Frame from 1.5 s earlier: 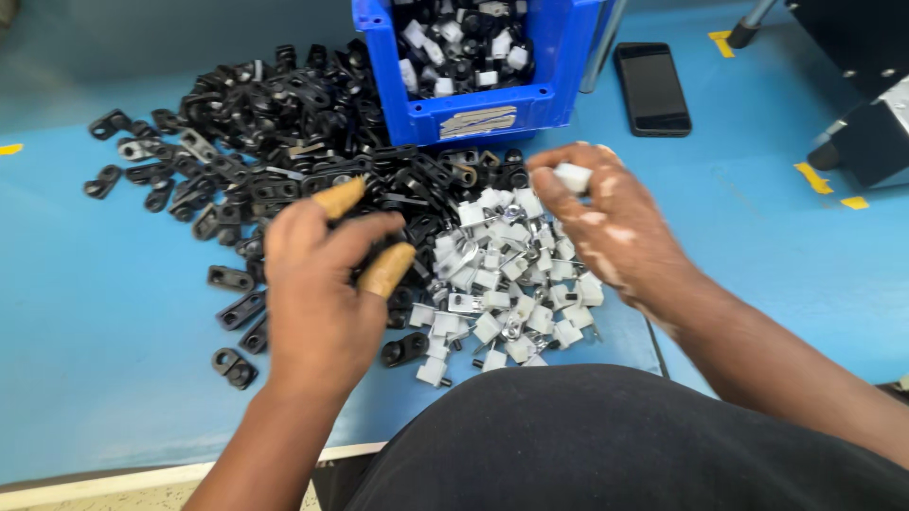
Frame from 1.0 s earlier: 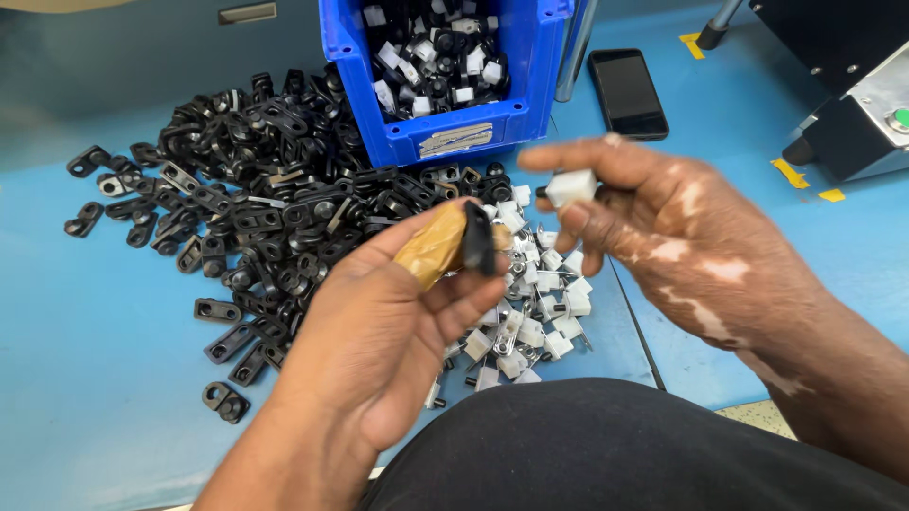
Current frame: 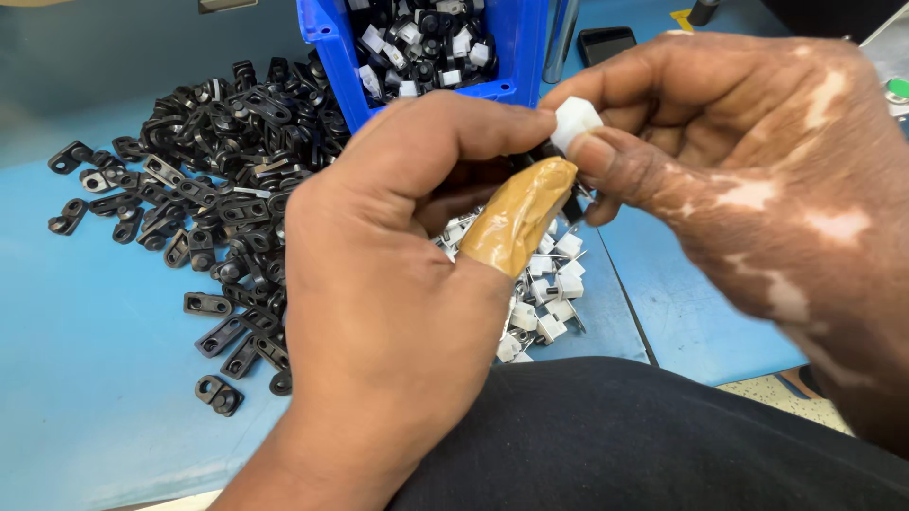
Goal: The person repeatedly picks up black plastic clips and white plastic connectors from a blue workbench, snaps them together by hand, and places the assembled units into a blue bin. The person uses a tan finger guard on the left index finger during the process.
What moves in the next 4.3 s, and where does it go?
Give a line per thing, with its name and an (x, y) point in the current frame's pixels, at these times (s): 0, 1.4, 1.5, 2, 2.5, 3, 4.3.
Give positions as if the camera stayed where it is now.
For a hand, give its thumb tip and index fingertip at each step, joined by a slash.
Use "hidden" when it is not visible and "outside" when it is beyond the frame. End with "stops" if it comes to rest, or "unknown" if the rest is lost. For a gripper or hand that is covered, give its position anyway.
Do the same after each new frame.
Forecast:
white plastic connector with metal tab: (574, 124) (635, 94) (634, 111) (578, 114) (565, 165) (516, 105) hidden
black plastic clip: (564, 187) (556, 88) (551, 123) (530, 88) (554, 121) (495, 102) hidden
left hand: (548, 173)/(548, 110) (490, 135)/(479, 105) (502, 126)/(470, 76) (485, 146)/(473, 40) (498, 166)/(510, 82) (398, 270)/(375, 252) (436, 210)/(460, 165)
right hand: (556, 136)/(551, 99) (578, 135)/(616, 92) (573, 126)/(604, 104) (538, 134)/(560, 72) (528, 219)/(602, 117) (531, 172)/(565, 67) (505, 185)/(504, 160)

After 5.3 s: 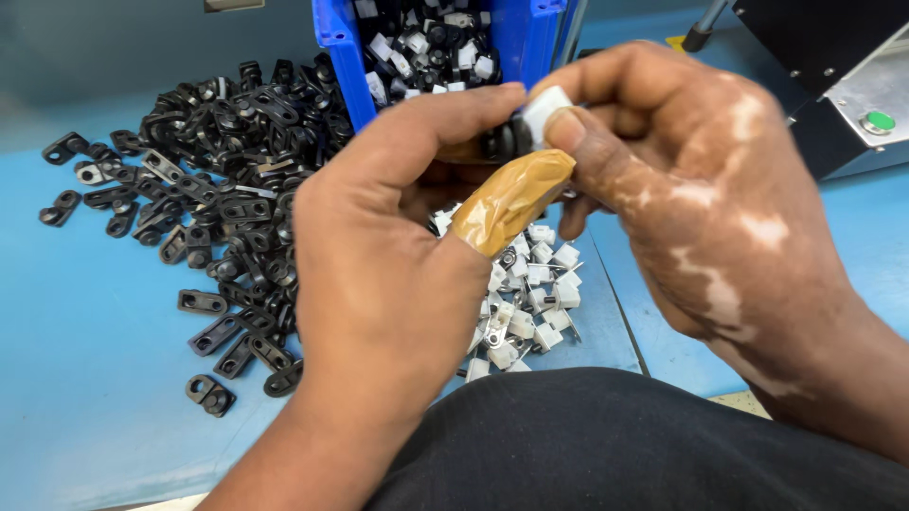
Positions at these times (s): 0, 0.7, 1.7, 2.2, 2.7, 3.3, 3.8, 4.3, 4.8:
white plastic connector with metal tab: (545, 114) (567, 127) (609, 111) (681, 70) (574, 122) (572, 109) (551, 160) (545, 155) hidden
black plastic clip: (508, 139) (510, 196) (552, 165) (591, 118) hidden hidden (548, 106) (534, 116) hidden
left hand: (551, 164)/(524, 80) (505, 159)/(484, 116) (527, 139)/(524, 101) (516, 156)/(528, 53) (504, 134)/(481, 55) (486, 136)/(476, 53) (486, 130)/outside (475, 157)/(478, 106) (385, 227)/(382, 209)
right hand: (543, 126)/(530, 106) (546, 185)/(588, 84) (590, 149)/(626, 85) (601, 115)/(630, 79) (535, 157)/(541, 108) (548, 144)/(567, 94) (504, 204)/(577, 124) (511, 223)/(581, 131) (499, 106)/outside

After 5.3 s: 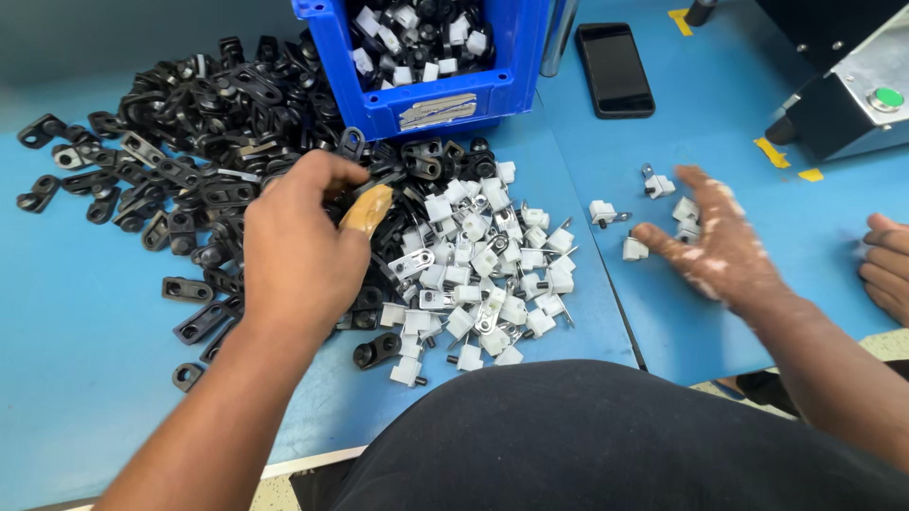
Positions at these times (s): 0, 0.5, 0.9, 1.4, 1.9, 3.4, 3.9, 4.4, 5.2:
handful of white plastic connectors: (653, 216) (621, 200) (433, 246) hidden hidden hidden hidden hidden hidden
white plastic connector with metal tab: hidden hidden hidden (484, 191) (531, 178) (539, 146) (604, 111) (636, 88) (525, 152)
black plastic clip: hidden hidden (389, 237) (449, 218) (472, 232) (507, 183) (541, 148) (551, 106) (490, 170)
left hand: (358, 217)/(356, 185) (339, 281)/(367, 218) (366, 284)/(387, 214) (418, 222)/(439, 194) (441, 229)/(460, 200) (505, 109)/(508, 105) (494, 144)/(487, 114) (505, 114)/(507, 90) (495, 109)/(481, 17)
right hand: (628, 233)/(678, 170) (599, 213)/(614, 193) (427, 266)/(426, 231) (437, 230)/(452, 172) (526, 184)/(509, 169) (539, 189)/(569, 116) (564, 146)/(609, 75) (576, 138)/(592, 91) (504, 183)/(537, 110)

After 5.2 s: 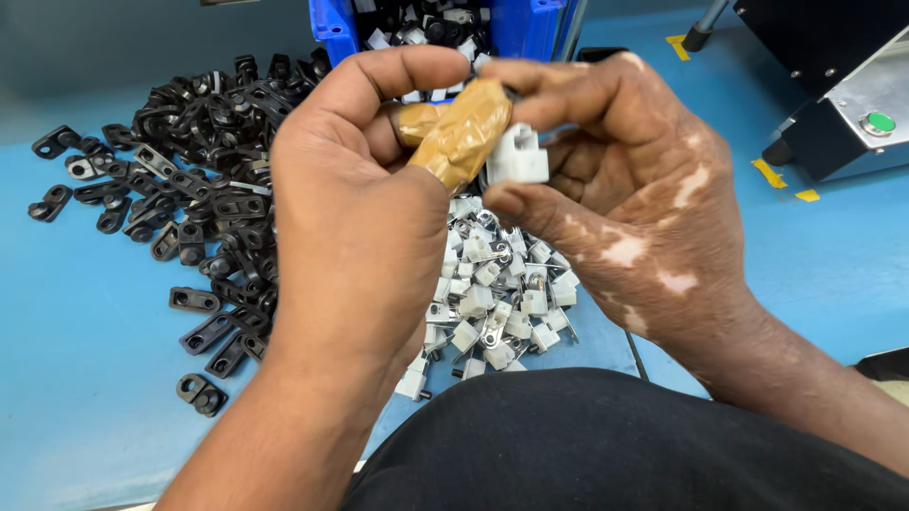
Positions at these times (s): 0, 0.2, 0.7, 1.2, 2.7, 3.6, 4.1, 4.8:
white plastic connector with metal tab: (518, 156) (532, 153) (525, 194) hidden hidden hidden hidden hidden
black plastic clip: (484, 173) (533, 86) (504, 169) hidden hidden hidden hidden hidden
white plastic connector with metal tab: hidden hidden hidden hidden (482, 128) (564, 107) (639, 91) (508, 185)
black plastic clip: hidden hidden hidden hidden (464, 188) (506, 150) (510, 135) (516, 111)
left hand: (490, 115)/(477, 27) (488, 179)/(486, 90) (477, 213)/(483, 170) (389, 237)/(374, 205) (435, 159)/(441, 135) (471, 105)/(460, 88) (481, 123)/(440, 30) (495, 97)/(463, 23)
right hand: (498, 186)/(530, 116) (498, 203)/(551, 123) (455, 248)/(488, 179) (465, 256)/(461, 224) (467, 163)/(480, 85) (540, 137)/(589, 86) (550, 98)/(583, 60) (466, 241)/(539, 133)

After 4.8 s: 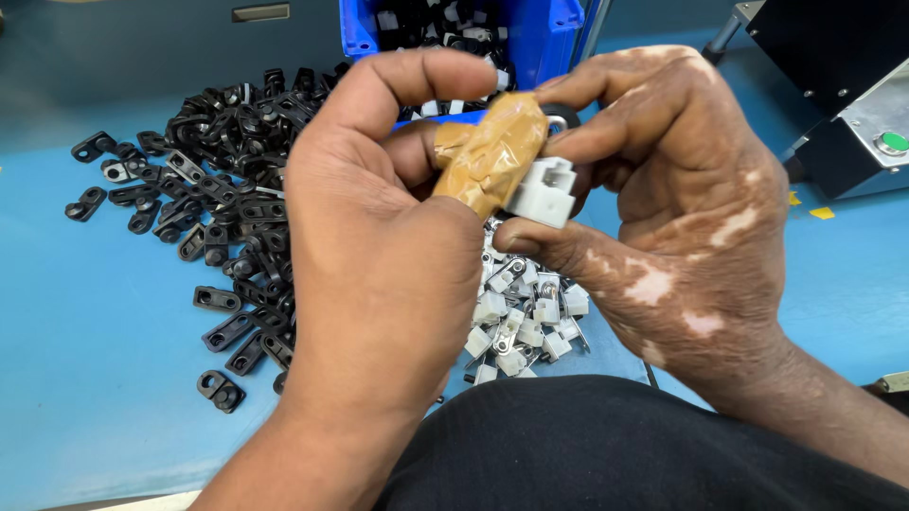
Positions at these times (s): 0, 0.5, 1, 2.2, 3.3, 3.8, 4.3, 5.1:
white plastic connector with metal tab: (543, 190) (555, 172) (428, 26) hidden hidden hidden hidden hidden
black plastic clip: (554, 119) (542, 136) hidden hidden hidden hidden hidden hidden
white plastic connector with metal tab: hidden hidden hidden (489, 176) (500, 180) (515, 172) (523, 159) (532, 147)
black plastic clip: hidden hidden hidden (409, 239) (456, 213) (483, 200) (513, 197) (518, 204)
left hand: (535, 105)/(505, 33) (470, 217)/(483, 101) (367, 229)/(350, 215) (384, 230)/(397, 203) (441, 201)/(460, 178) (433, 195)/(465, 197) (470, 190)/(484, 175) (488, 175)/(499, 140)
right hand: (498, 244)/(575, 141) (518, 241)/(604, 143) (528, 126)/(544, 52) (488, 203)/(488, 183) (510, 202)/(502, 162) (519, 204)/(522, 156) (530, 187)/(515, 146) (518, 176)/(520, 126)

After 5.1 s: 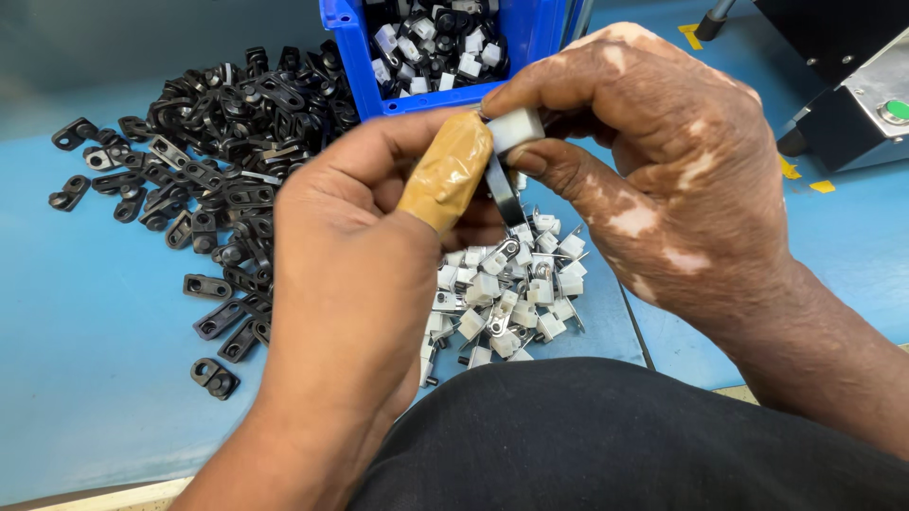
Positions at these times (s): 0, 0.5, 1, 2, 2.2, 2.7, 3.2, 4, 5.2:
white plastic connector with metal tab: (514, 131) (520, 110) (570, 88) (548, 63) (499, 92) (512, 41) (527, 107) (520, 158) hidden
black plastic clip: (503, 192) (489, 128) (525, 119) (477, 74) (467, 60) (436, 17) (538, 23) (514, 112) hidden
left hand: (471, 162)/(482, 125) (461, 167)/(463, 112) (493, 145)/(474, 94) (432, 145)/(408, 82) (402, 126)/(370, 62) (396, 84)/outside (505, 10)/outside (442, 173)/(463, 91) (346, 174)/(331, 154)
right hand: (500, 162)/(501, 109) (523, 154)/(526, 68) (557, 151)/(603, 66) (490, 100)/(506, 81) (452, 130)/(466, 85) (475, 83)/(502, 25) (476, 142)/(567, 30) (489, 212)/(539, 124) (430, 250)/(431, 242)

